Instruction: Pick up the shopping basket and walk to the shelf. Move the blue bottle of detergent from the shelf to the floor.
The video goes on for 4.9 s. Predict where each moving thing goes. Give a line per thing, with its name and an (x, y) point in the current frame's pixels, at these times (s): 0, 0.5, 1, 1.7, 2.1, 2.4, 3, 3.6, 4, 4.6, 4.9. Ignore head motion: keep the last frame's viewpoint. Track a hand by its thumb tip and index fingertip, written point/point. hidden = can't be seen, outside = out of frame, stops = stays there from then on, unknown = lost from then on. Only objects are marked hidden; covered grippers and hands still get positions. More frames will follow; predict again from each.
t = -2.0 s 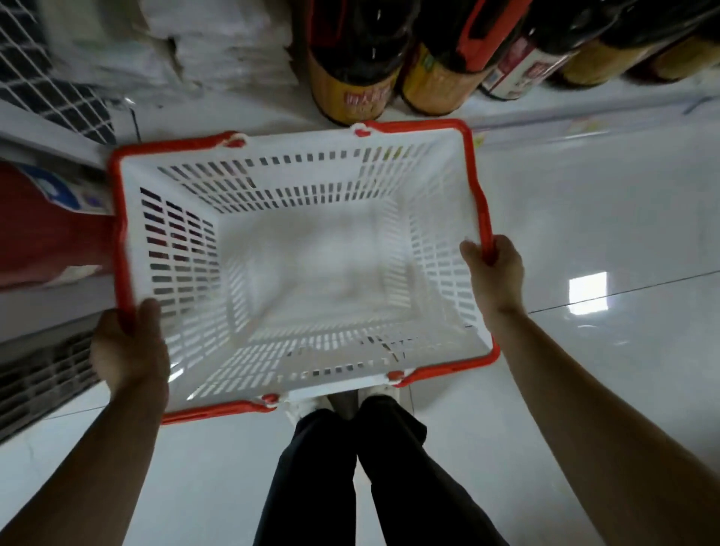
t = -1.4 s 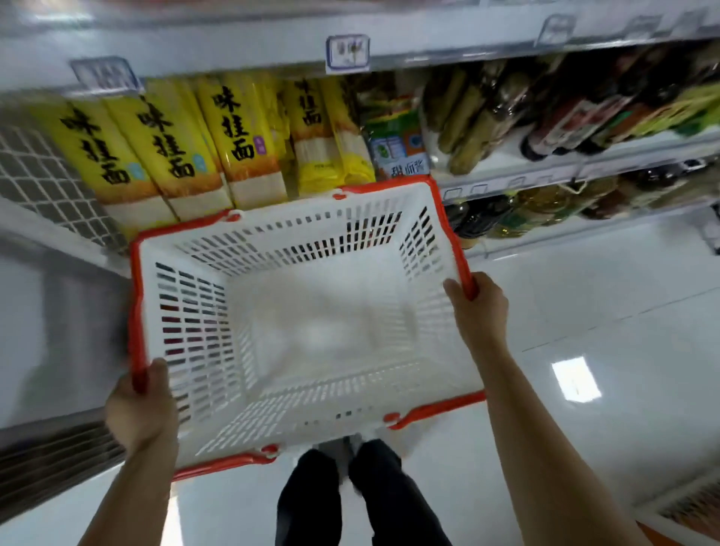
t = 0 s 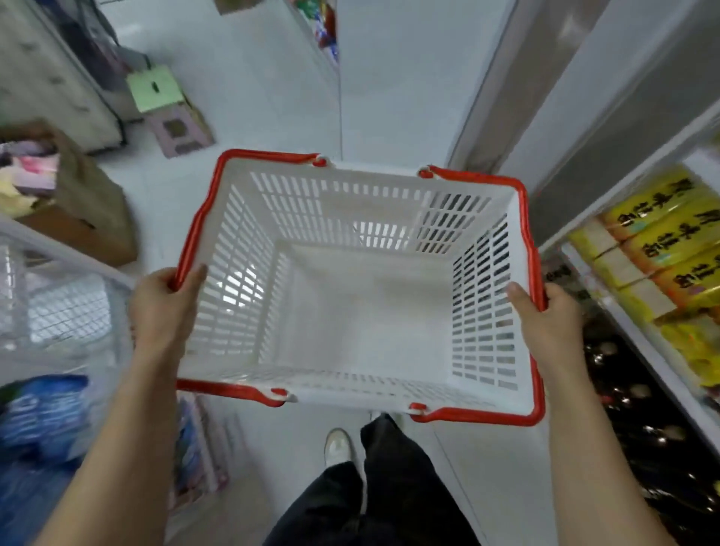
white shopping basket with red handles: (362, 290) (281, 222) (225, 142) (179, 45) outside outside outside outside outside (294, 73) (296, 82)
left hand: (206, 260)/(206, 283) (119, 212)/(129, 231) (64, 92)/(72, 113) outside outside outside outside outside outside (277, 11)/(272, 16) (280, 20)/(274, 27)
right hand: (507, 281)/(508, 286) (380, 147)/(389, 159) (290, 50)/(303, 66) outside outside outside outside outside outside (304, 50)/(300, 52) (306, 64)/(302, 66)

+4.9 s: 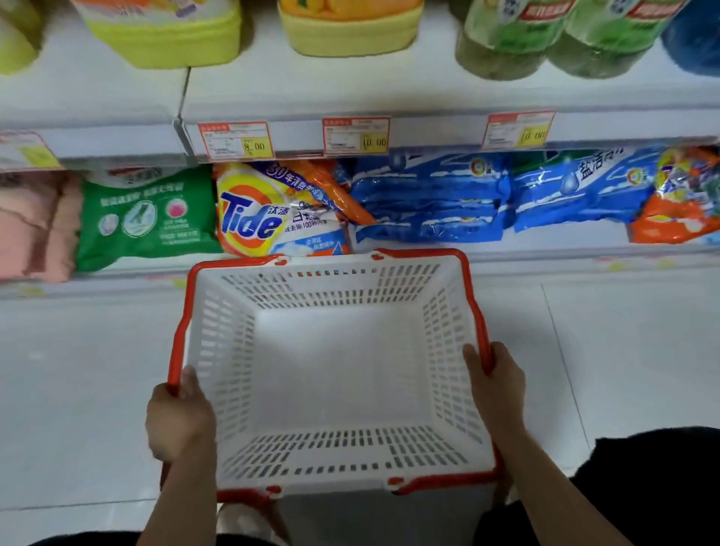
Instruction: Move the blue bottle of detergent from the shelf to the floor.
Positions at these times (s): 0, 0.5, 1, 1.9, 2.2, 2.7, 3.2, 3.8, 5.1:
white shopping basket with red handles: (335, 374) (393, 297) stops
blue detergent pump bottle: (694, 37) (694, 37) outside outside outside outside outside outside (682, 256)
left hand: (181, 369)/(180, 397) (458, 187)/(450, 142) (647, 68)/outside outside outside outside outside/(692, 151) outside/(717, 207) (652, 311)/(599, 229)
right hand: (466, 345)/(476, 366) (634, 153)/(637, 140) outside outside outside outside outside outside outside

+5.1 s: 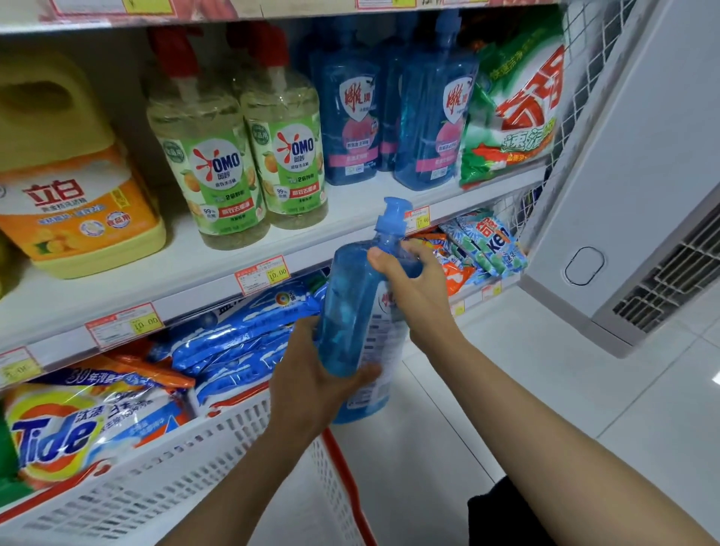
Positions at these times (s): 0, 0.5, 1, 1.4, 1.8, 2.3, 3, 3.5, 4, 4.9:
blue detergent pump bottle: (366, 321) (360, 323) (385, 323) (393, 354) (401, 410) (399, 423) stops
blue detergent pump bottle: (438, 113) (438, 113) (438, 113) (438, 113) (438, 113) (438, 113) (438, 113) (418, 116) (395, 133) (392, 267)
left hand: (382, 363)/(332, 320) (371, 352)/(331, 294) (373, 344)/(353, 295) (384, 357)/(375, 298) (410, 412)/(386, 374) (387, 400)/(378, 382) (380, 250)/(379, 205) (390, 204)/(356, 156) (410, 189)/(363, 145) (385, 301)/(368, 277)
right hand: (363, 250)/(392, 239) (376, 220)/(380, 230) (370, 266)/(385, 263) (392, 293)/(392, 291) (411, 379)/(401, 365) (410, 391)/(396, 376) (414, 129)/(465, 111) (416, 96)/(424, 131) (387, 134)/(416, 156) (415, 233)/(376, 255)

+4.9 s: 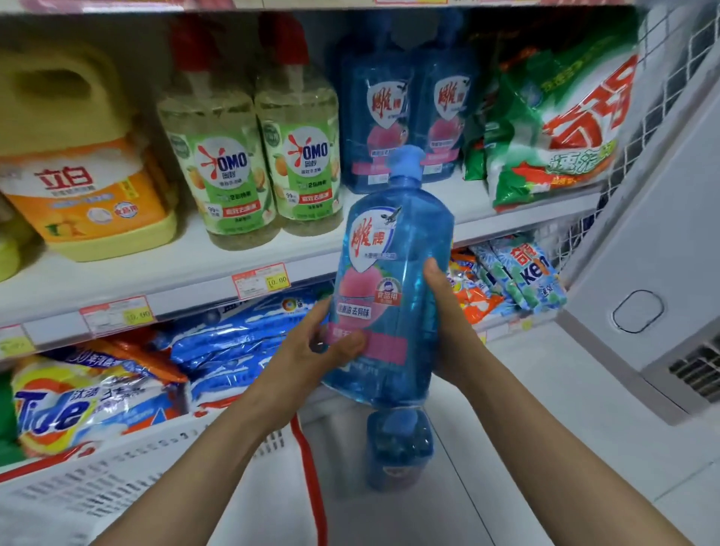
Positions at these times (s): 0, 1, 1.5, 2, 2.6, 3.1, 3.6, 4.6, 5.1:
blue detergent pump bottle: (399, 448) (399, 448) (399, 448) (399, 448) (399, 448) (399, 448) (399, 448) (398, 453) (406, 477)
blue detergent pump bottle: (390, 293) (434, 333) (436, 369) (416, 368) (401, 351) (436, 365) (451, 358) (469, 426) (468, 458)
left hand: (370, 333)/(364, 300) (423, 360)/(400, 320) (423, 359)/(420, 328) (402, 360)/(387, 300) (435, 387)/(372, 320) (430, 366)/(422, 306) (479, 372)/(427, 305) (418, 426)/(408, 408) (427, 456)/(414, 441)
right hand: (420, 258)/(378, 276) (440, 299)/(486, 262) (433, 311)/(482, 276) (444, 320)/(444, 277) (410, 263)/(417, 264) (446, 261)/(419, 245) (464, 259)/(464, 276) (470, 397)/(465, 391) (468, 440)/(462, 430)

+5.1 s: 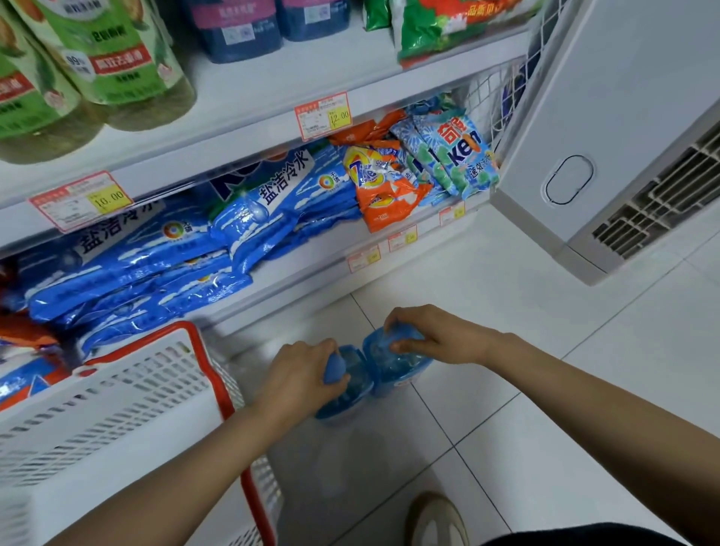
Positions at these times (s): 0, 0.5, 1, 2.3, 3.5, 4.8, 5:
blue detergent pump bottle: (233, 28) (233, 28) (233, 28) outside (345, 111) (340, 161) (343, 157)
left hand: (348, 364)/(335, 352) (331, 327)/(329, 288) (247, 193)/(222, 122) (209, 79)/(168, 31) (375, 183)/(328, 134) (374, 208)/(323, 185) (336, 178)/(345, 192)
right hand: (390, 341)/(386, 331) (367, 281)/(361, 282) outside outside (369, 85)/(358, 103) (351, 114)/(348, 123) (352, 111)/(333, 136)

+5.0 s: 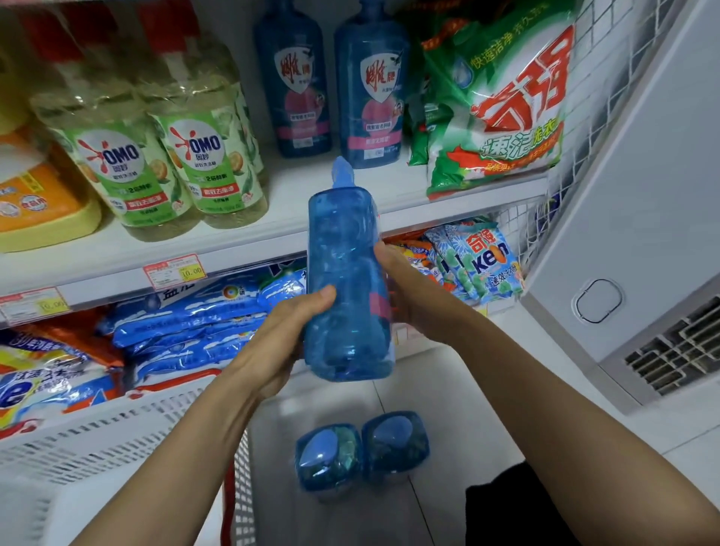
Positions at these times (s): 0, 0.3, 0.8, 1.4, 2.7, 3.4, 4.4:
blue detergent pump bottle: (348, 281) (354, 296) (341, 293) (331, 313) (319, 390) (312, 374) (312, 374)
blue detergent pump bottle: (372, 88) (372, 88) (372, 88) (372, 88) (372, 88) (372, 88) (351, 113)
left hand: (340, 295)/(354, 298) (349, 295)/(350, 294) (334, 300)/(318, 259) (309, 293)/(305, 255) (319, 380)/(307, 368) (322, 241)/(316, 209) (312, 211)/(290, 168)
right hand: (364, 246)/(356, 252) (344, 274)/(381, 237) (360, 258)/(358, 241) (336, 312)/(346, 262) (328, 403)/(325, 368) (364, 184)/(362, 179) (358, 92)/(363, 128)

